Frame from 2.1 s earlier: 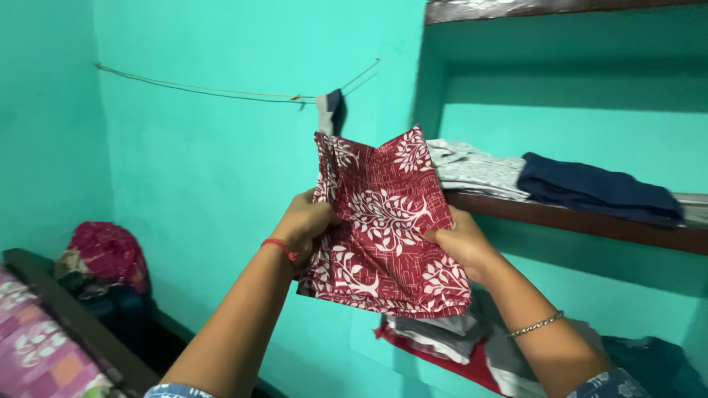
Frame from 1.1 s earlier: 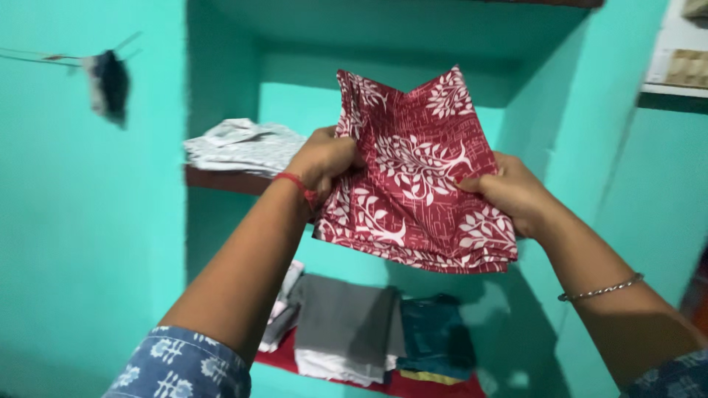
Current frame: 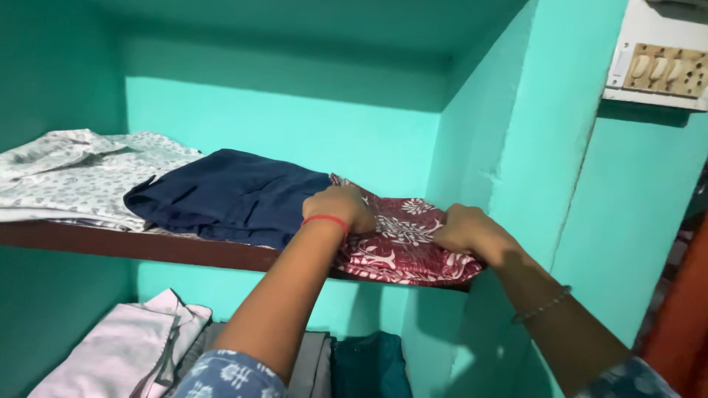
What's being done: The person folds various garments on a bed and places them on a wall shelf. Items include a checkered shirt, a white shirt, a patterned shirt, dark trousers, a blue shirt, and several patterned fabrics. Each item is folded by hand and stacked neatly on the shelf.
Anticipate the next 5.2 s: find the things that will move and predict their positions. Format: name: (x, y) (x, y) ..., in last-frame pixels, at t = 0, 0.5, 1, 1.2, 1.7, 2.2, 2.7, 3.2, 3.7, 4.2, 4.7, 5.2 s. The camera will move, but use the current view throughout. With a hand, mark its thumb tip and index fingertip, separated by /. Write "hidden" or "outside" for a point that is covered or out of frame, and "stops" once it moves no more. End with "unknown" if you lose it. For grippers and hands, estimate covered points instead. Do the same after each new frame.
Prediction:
maroon cloth with white tree print: (404, 235) (415, 236) (406, 234) (384, 236) (384, 236) (384, 236) (384, 236) (384, 236) (384, 236) hidden hidden hidden
left hand: (360, 225)/(348, 206) (363, 218)/(361, 205) (370, 227)/(367, 222) (381, 218)/(372, 207) (392, 233)/(374, 221) (383, 225)/(363, 240) (328, 265)/(312, 238) (100, 319)/(62, 253) unknown
right hand: (443, 238)/(450, 228) (446, 243)/(455, 231) (439, 247)/(444, 237) (417, 228)/(420, 219) (396, 234)/(401, 224) (396, 223)/(400, 215) (357, 250)/(374, 242) (161, 297)/(196, 228) outside unknown

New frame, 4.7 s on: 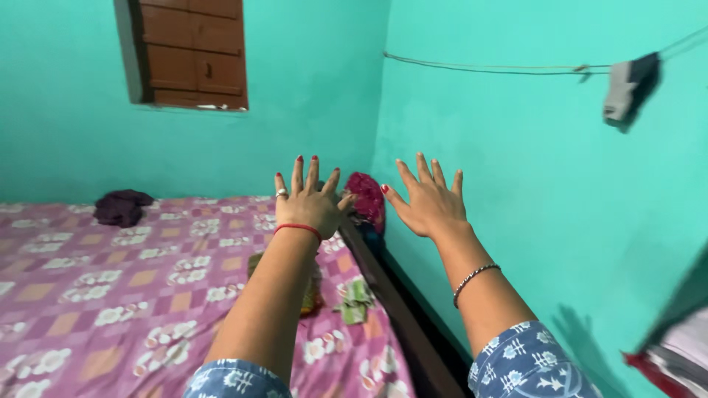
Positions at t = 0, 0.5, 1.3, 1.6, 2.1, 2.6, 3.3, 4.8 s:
yellow and green patterned sari: (308, 293) (308, 293) (308, 293) (308, 293) (309, 265) (306, 264) (308, 263) (308, 184)
left hand: (353, 195)/(336, 166) (287, 182)/(273, 164) (287, 202)/(277, 189) (284, 234)/(274, 225) (293, 273)/(282, 272) (293, 272)/(288, 275) (294, 264)/(289, 263) (285, 173)/(284, 156)
right hand: (386, 189)/(401, 159) (319, 180)/(333, 160) (321, 208)/(330, 194) (320, 239)/(329, 229) (323, 273)/(338, 261) (316, 264)/(320, 269) (322, 261)/(334, 254) (327, 171)/(335, 151)

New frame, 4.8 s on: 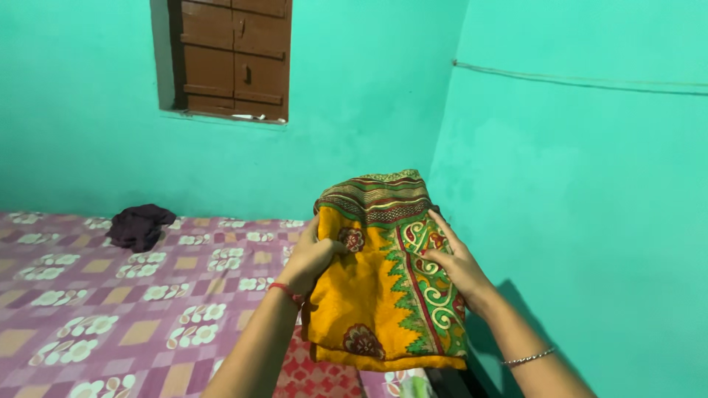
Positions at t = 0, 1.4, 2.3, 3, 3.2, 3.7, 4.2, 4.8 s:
yellow and green patterned sari: (383, 272) outside hidden hidden hidden hidden hidden hidden
left hand: (342, 248)/(339, 214) outside outside unknown
right hand: (424, 254)/(431, 211) outside unknown

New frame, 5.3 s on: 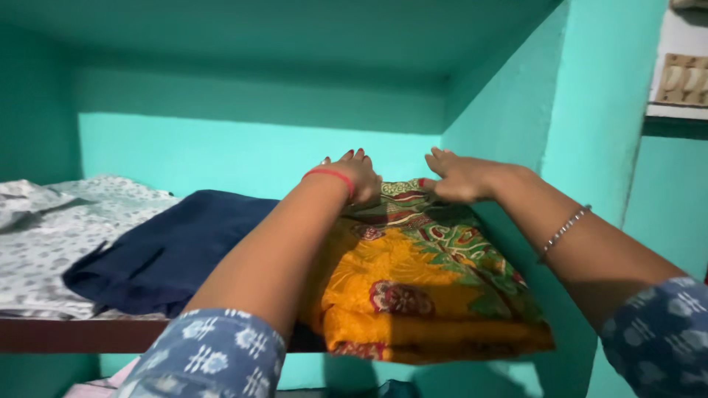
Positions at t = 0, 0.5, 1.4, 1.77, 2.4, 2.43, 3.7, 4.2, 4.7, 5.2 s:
left hand: (378, 178)/(367, 161) (346, 250)/(353, 212) (430, 231)/(434, 218) (452, 226)/(430, 208) (390, 256)/(372, 227) (384, 260)/(366, 227) unknown
right hand: (425, 184)/(431, 157) (371, 239)/(381, 215) (442, 225)/(435, 222) (450, 216)/(452, 205) (411, 257)/(422, 230) (404, 260)/(416, 230) unknown

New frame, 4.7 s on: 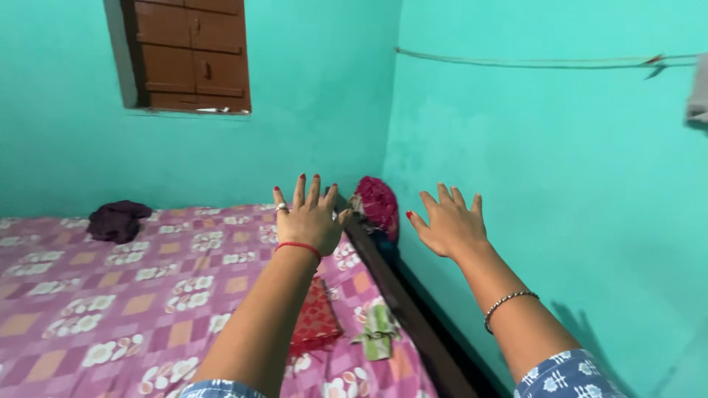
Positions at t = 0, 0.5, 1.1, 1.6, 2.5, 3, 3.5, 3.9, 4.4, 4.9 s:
red and gold fringed cloth: (314, 318) (314, 318) (314, 318) (325, 302) (327, 309) (327, 244) (337, 188) (380, 191) (488, 211) (662, 257)
left hand: (348, 213)/(333, 184) (303, 205)/(292, 185) (303, 271)/(293, 260) (303, 310)/(291, 310) (303, 305)/(304, 299) (301, 248)/(303, 239) (306, 187)/(312, 176) (351, 185)/(358, 163) (447, 199)/(452, 166) (585, 232)/(601, 187)
right hand: (411, 215)/(425, 192) (374, 208)/(384, 191) (359, 274)/(366, 260) (348, 299)/(359, 300) (347, 311)/(345, 311) (351, 250)/(346, 246) (374, 198)/(370, 192) (424, 202)/(422, 193) (542, 227)/(537, 214) outside

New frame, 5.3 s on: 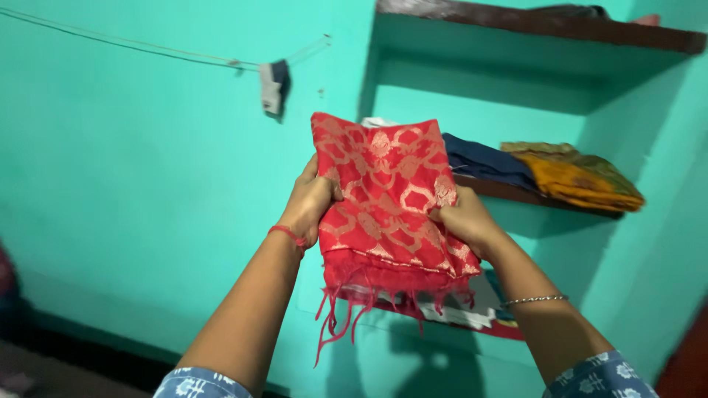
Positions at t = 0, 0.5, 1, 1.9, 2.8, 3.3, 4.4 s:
red and gold fringed cloth: (389, 201) (457, 189) (550, 164) (645, 118) (615, 144) (625, 141) (625, 141)
left hand: (336, 196)/(337, 150) (417, 187)/(423, 147) (505, 162)/(502, 128) (589, 107)/(591, 90) (569, 149)/(557, 151) (611, 153)/(588, 150) (594, 150)/(575, 145)
right hand: (433, 215)/(423, 198) (509, 211)/(504, 202) (583, 182)/(577, 173) (665, 121)/(660, 115) (631, 152)/(638, 145) (603, 157)/(597, 156) (602, 141)/(600, 144)

